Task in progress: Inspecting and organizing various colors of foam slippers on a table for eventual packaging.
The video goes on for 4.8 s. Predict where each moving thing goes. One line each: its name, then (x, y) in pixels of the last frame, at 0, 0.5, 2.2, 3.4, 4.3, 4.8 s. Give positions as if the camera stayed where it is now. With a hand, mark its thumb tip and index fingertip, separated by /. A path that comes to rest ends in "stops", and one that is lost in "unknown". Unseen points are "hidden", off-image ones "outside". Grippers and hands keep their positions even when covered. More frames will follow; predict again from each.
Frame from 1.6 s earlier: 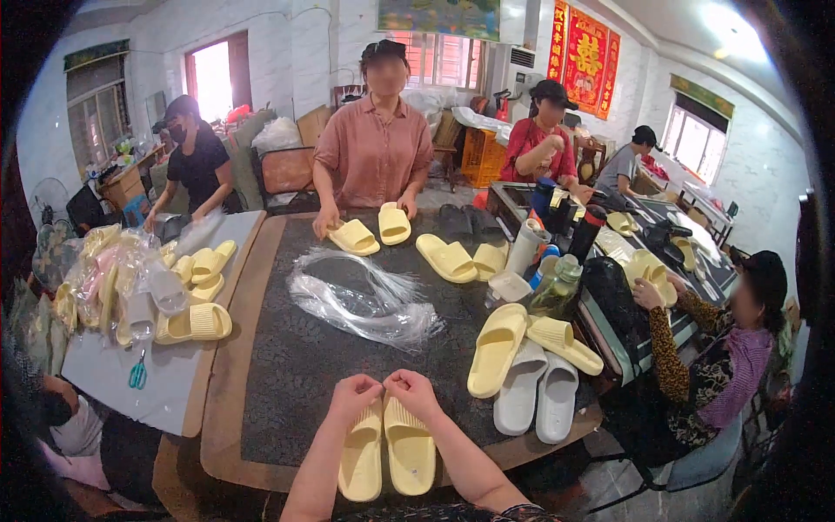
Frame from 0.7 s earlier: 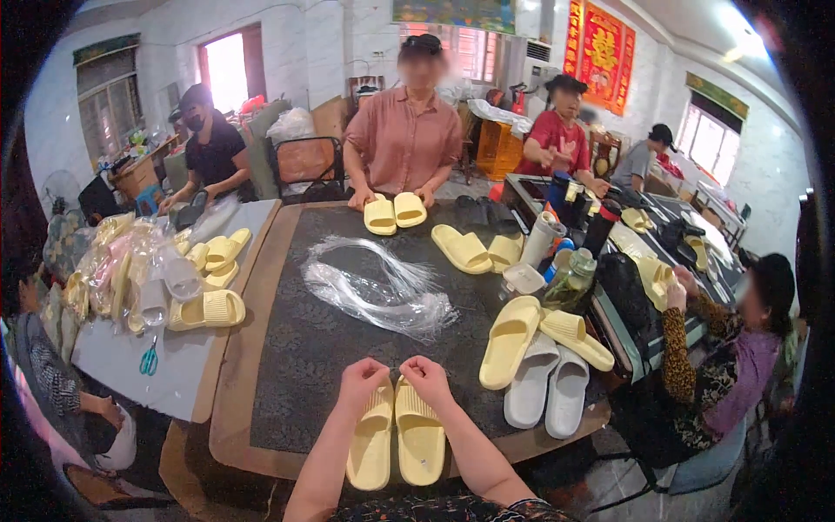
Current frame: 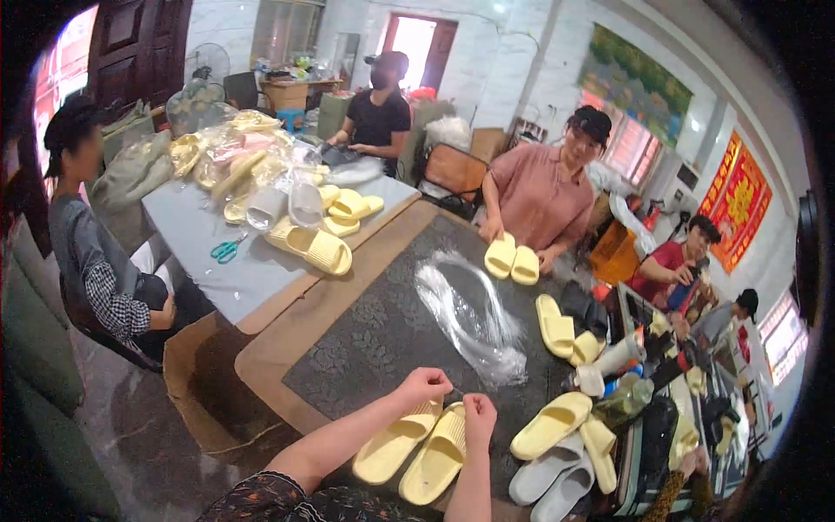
yellow foam slipper: (397, 441) (397, 441) (436, 452) (585, 436) stops
yellow foam slipper: (437, 457) (437, 457) (487, 442) (593, 471) stops
yellow foam slipper: (321, 251) (321, 251) (341, 397) (389, 418) (356, 413) (406, 419)
yellow foam slipper: hidden hidden (373, 379) (418, 451) (448, 465) (443, 432)
left hand: (447, 387)/(444, 388) (379, 302)/(363, 288) (332, 391)/(323, 370) (389, 432)/(377, 392) (358, 405)/(364, 377) (418, 415)/(430, 397)
right hand: (463, 397)/(463, 398) (427, 446)/(430, 442) (456, 463)/(467, 458) (535, 457)/(566, 453) (474, 456)/(474, 440) (443, 426)/(444, 420)

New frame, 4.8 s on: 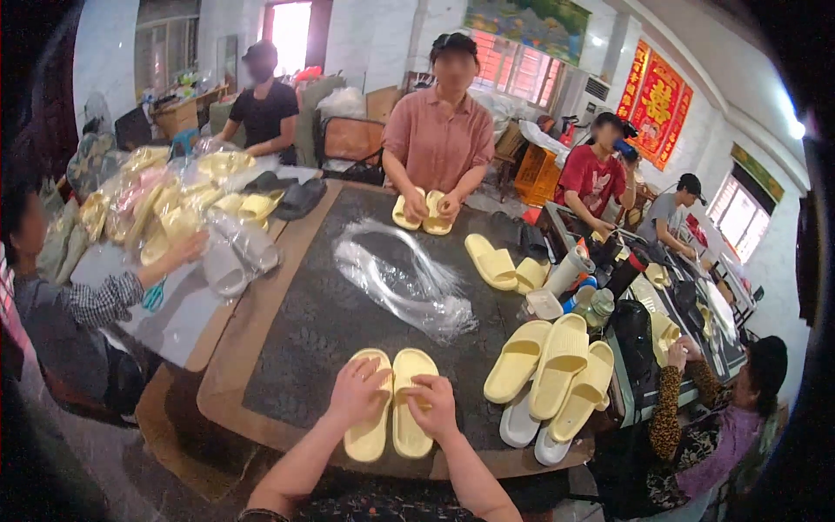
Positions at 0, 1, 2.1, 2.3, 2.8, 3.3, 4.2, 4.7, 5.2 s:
yellow foam slipper: (368, 405) (393, 402) (416, 415) (413, 410) (402, 416) (402, 425) (389, 414) (393, 412) (406, 419)
left hand: (385, 393)/(389, 373) (368, 391)/(378, 371) (361, 394)/(375, 373) (365, 391)/(376, 370) (366, 394)/(376, 372) (377, 400)/(377, 371) (384, 367)/(369, 370) (361, 368)/(367, 362) (342, 350)/(339, 345)
right hand: (412, 397)/(410, 390) (474, 341)/(479, 342) (483, 342)/(482, 347) (484, 342)/(481, 345) (563, 335)/(550, 329) (428, 429)/(417, 438) (373, 400)/(378, 406) stops

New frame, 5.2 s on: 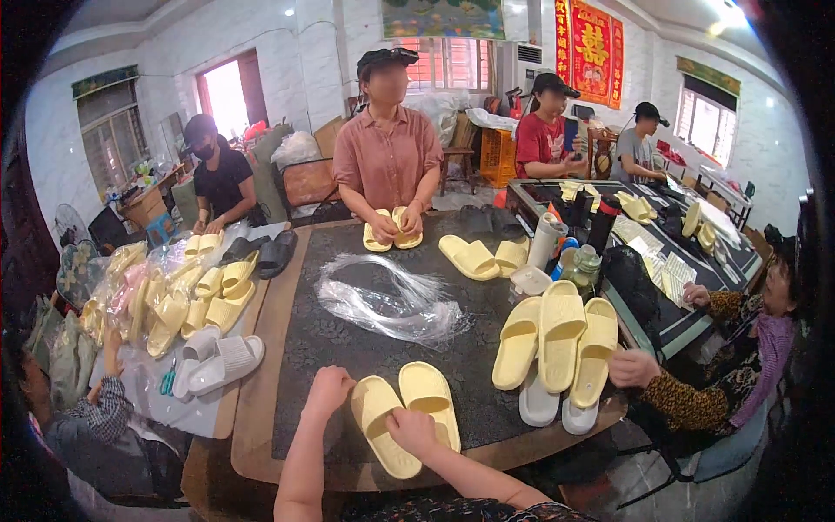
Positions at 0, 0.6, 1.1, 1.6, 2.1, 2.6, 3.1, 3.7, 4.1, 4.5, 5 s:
yellow foam slipper: (429, 405) (429, 405) (429, 405) (437, 411) (438, 435) (436, 429) (443, 423) (437, 438) stops
thin clear plastic tie: hidden (373, 367) (382, 369) (419, 386) (423, 414) (421, 411) (410, 394) (405, 383) (398, 378) stops
left hand: (351, 381)/(347, 377) (365, 361)/(369, 363) (376, 363)/(380, 364) (417, 374)/(412, 374) (426, 400)/(426, 403) (424, 394)/(424, 396) (406, 380)/(408, 384) (390, 372)/(394, 375) stops
right hand: (389, 416)/(397, 420) (479, 408)/(478, 411) (474, 399)/(473, 406) (422, 416)/(425, 423) (425, 429)/(425, 421) (424, 428)/(422, 428) (428, 432)/(427, 435) (415, 386)/(420, 380) (400, 380)/(400, 377) (408, 372)/(409, 374) (405, 380)/(406, 380)

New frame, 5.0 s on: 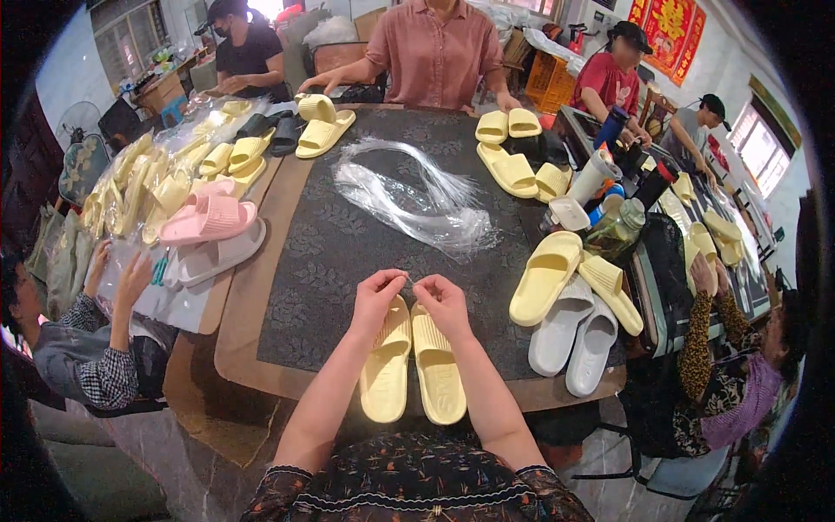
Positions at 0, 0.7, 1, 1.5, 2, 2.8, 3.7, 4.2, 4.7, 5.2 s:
left hand: (402, 280)/(405, 276) (404, 281)/(406, 277) (410, 288)/(409, 285) (410, 293)/(406, 292) (415, 289)/(416, 285) (410, 291)/(412, 291) stops

